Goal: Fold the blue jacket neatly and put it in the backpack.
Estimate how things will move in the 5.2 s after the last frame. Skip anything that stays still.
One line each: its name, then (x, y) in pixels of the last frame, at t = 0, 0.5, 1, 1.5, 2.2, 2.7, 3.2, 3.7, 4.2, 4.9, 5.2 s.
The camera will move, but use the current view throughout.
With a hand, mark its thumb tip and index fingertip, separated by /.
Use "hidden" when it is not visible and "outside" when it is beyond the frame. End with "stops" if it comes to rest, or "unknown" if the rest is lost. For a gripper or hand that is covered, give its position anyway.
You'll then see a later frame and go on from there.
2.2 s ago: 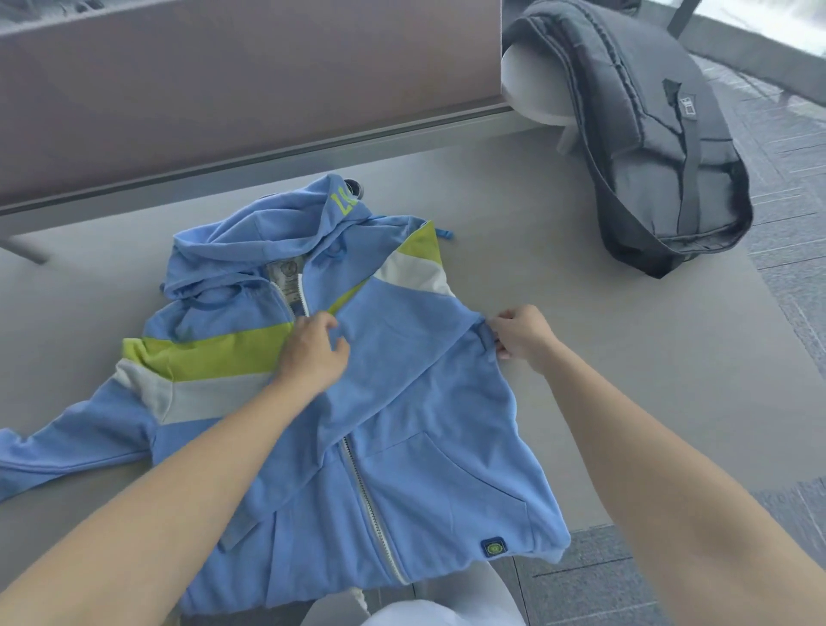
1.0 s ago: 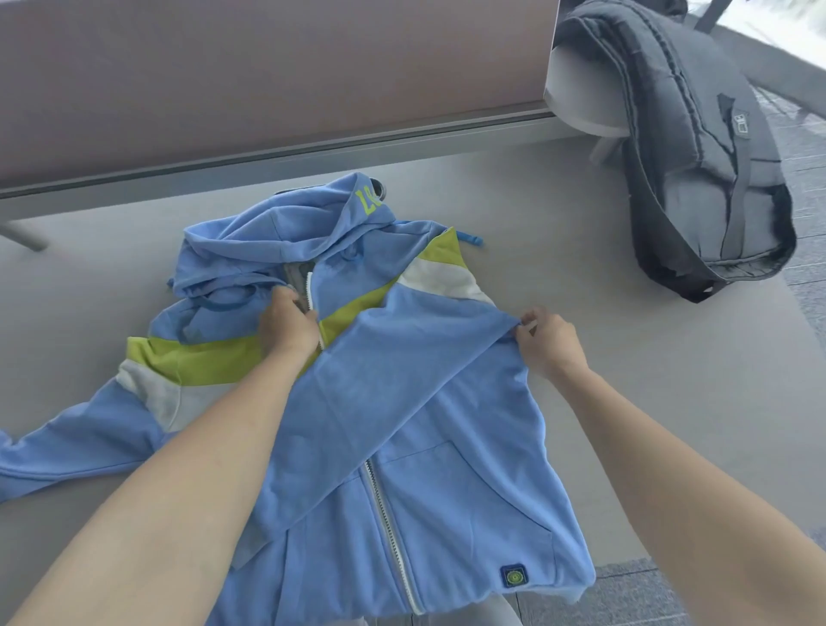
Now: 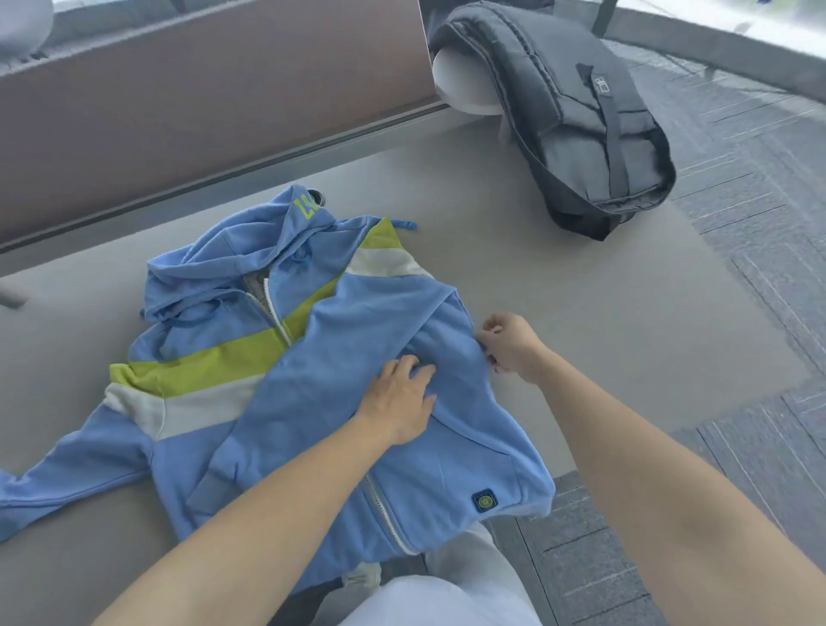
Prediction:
blue hooded zip jacket: (325, 407) (327, 404) (316, 412) (297, 426) (302, 414) (314, 391) (309, 394) (285, 402) stops
left hand: (433, 391)/(429, 359) (437, 466)/(417, 452) (339, 543)/(363, 526) (324, 523)/(340, 520) (356, 468)/(351, 428) (350, 421)/(340, 359) (346, 436)/(328, 375) (314, 480)/(293, 401) (360, 450)/(324, 384) (245, 436)/(196, 421) (191, 449)/(178, 446)
right hand: (479, 338)/(483, 342) (489, 421)/(497, 431) (492, 453)/(502, 468) (509, 485)/(521, 493) (489, 416)/(494, 415) (485, 350)/(491, 353) (391, 395)/(403, 346) (391, 390)/(405, 353) (408, 357)/(418, 313) (327, 347)/(334, 313) (323, 341)/(333, 305)

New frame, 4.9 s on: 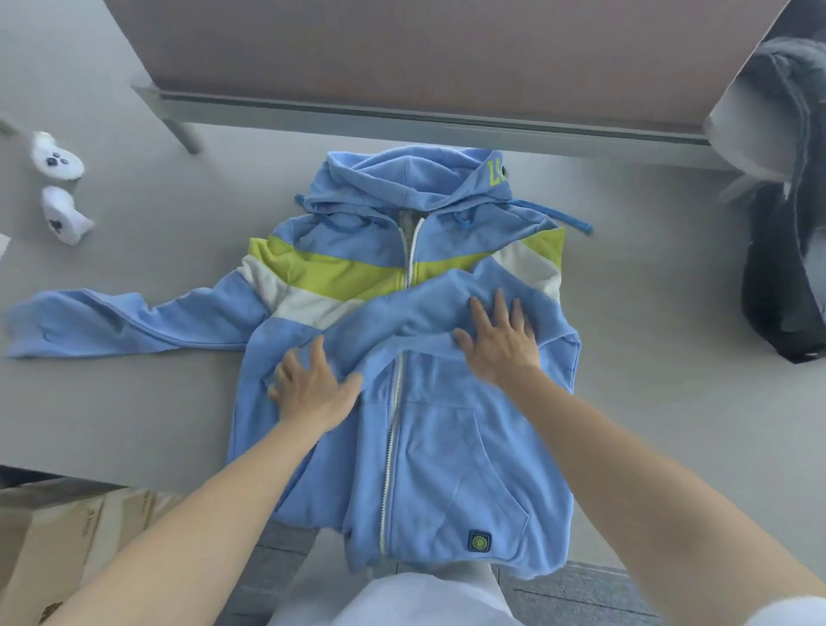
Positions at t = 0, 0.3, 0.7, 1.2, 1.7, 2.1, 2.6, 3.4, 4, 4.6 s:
blue hooded zip jacket: (401, 355) (401, 359) (402, 363) (390, 364) (312, 373) (235, 378) (182, 400) (169, 436) (307, 382) (387, 375)
left hand: (353, 373)/(315, 337) (303, 361)/(293, 352) (271, 346)/(273, 327) (147, 330)/(147, 341) outside outside outside outside (229, 327)/(253, 300) (284, 355)/(293, 322)
right hand: (459, 329)/(475, 299) (458, 323)/(478, 291) (428, 337)/(452, 303) (289, 375)/(298, 334) (268, 315)/(295, 292) (13, 116)/(35, 131) outside outside (369, 235)/(302, 277) (550, 435)/(533, 446)

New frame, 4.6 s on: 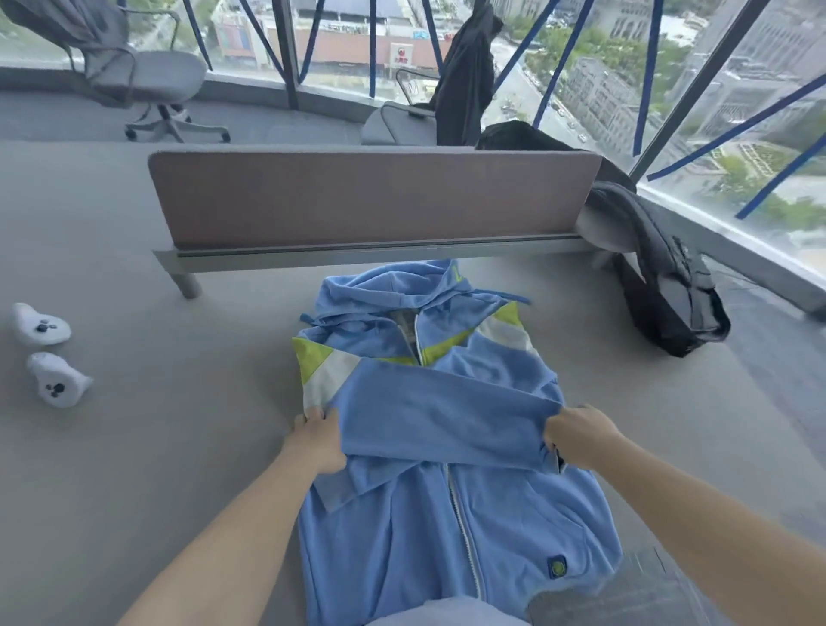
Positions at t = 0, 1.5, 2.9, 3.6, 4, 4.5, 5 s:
blue hooded zip jacket: (439, 439) (440, 436) (429, 434) (431, 431) (431, 432) (433, 419) (440, 401)
left hand: (334, 454)/(331, 422) (332, 466)/(312, 453) (302, 361)/(284, 372) (348, 361)/(320, 353) (347, 365)/(305, 352) (357, 294)/(337, 287) (363, 274)/(355, 263)
right hand: (578, 441)/(573, 451) (550, 404)/(541, 395) (426, 371)/(431, 366) (473, 354)/(484, 334) (480, 329)/(495, 309) (430, 278)/(432, 273) (420, 313)/(413, 290)

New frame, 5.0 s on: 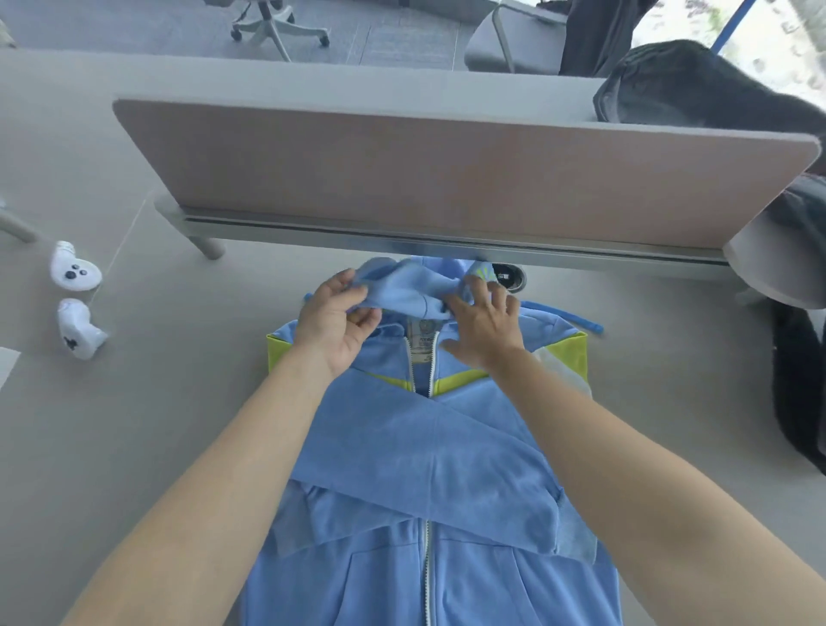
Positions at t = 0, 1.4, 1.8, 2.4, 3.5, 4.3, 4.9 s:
blue hooded zip jacket: (429, 480) (420, 513) (418, 515) (423, 517) (425, 517) (424, 523) (424, 534)
left hand: (368, 289)/(359, 274) (300, 500)/(319, 471) (332, 423)/(325, 429) (327, 423)/(338, 419) (380, 446)/(375, 432) (374, 425)/(360, 429) (367, 509)/(356, 506)
right hand: (446, 339)/(447, 304) (508, 477)/(524, 465) (521, 447)/(529, 441) (522, 439)/(545, 437) (541, 411)/(545, 417) (475, 417)/(474, 418) (497, 518)/(507, 523)

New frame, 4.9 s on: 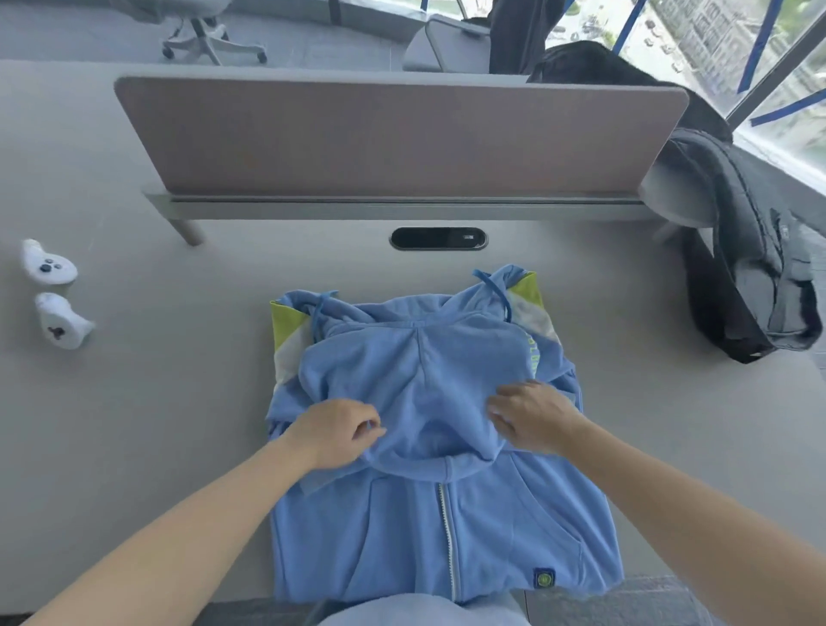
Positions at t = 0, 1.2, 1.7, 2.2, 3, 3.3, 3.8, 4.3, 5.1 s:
blue hooded zip jacket: (436, 441) (433, 441) (437, 438) (436, 436) (432, 435) (435, 428) (433, 416) (435, 421) (438, 415)
left hand: (384, 428)/(373, 431) (357, 410)/(354, 392) (378, 400)/(377, 402) (369, 394)/(366, 378) (395, 377)/(369, 338) (319, 320)/(329, 293) (274, 319)/(283, 301) (305, 317)/(296, 319) (377, 312)/(361, 326)
right hand: (495, 417)/(504, 422) (495, 399)/(495, 385) (505, 383)/(504, 389) (480, 386)/(489, 369) (466, 377)/(481, 347) (500, 299)/(491, 273) (549, 304)/(536, 288) (497, 294)/(520, 293) (488, 310)/(489, 314)

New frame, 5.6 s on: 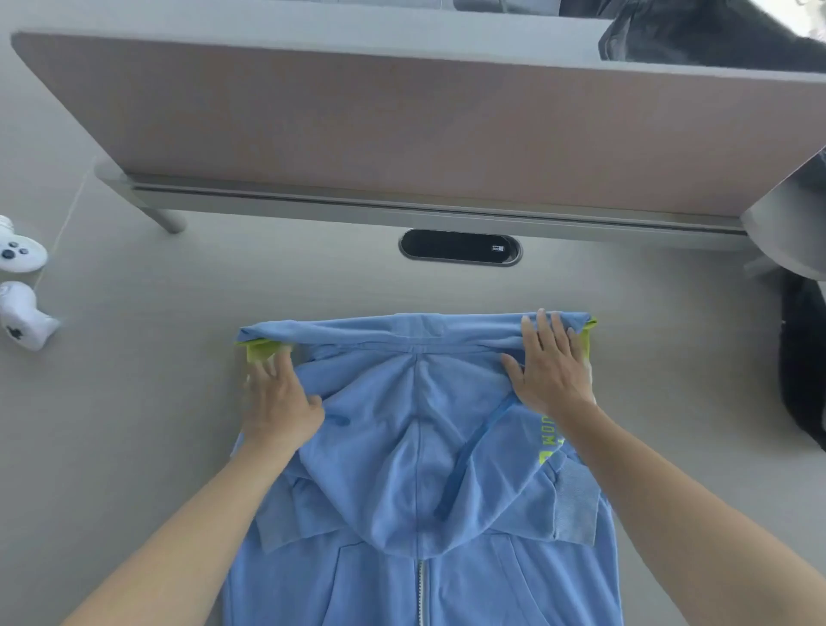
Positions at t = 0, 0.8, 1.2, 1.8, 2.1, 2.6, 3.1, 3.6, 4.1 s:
blue hooded zip jacket: (419, 497) (419, 504) (421, 499) (421, 497) (420, 497) (417, 467) (416, 430) (414, 422) (411, 408)
left hand: (308, 397)/(290, 351) (294, 351)/(291, 367) (287, 355)/(291, 370) (282, 354)/(285, 339) (254, 352)/(263, 341) (241, 307)/(244, 296) (257, 296)/(261, 281) (339, 293)/(298, 264) (339, 270)/(289, 248)
right hand: (506, 351)/(529, 318) (484, 420)/(494, 425) (543, 369)/(532, 344) (544, 357)/(544, 351) (580, 353)/(566, 334) (574, 303)/(562, 297) (554, 314)/(559, 300) (487, 288)/(528, 264) (488, 272)/(531, 251)

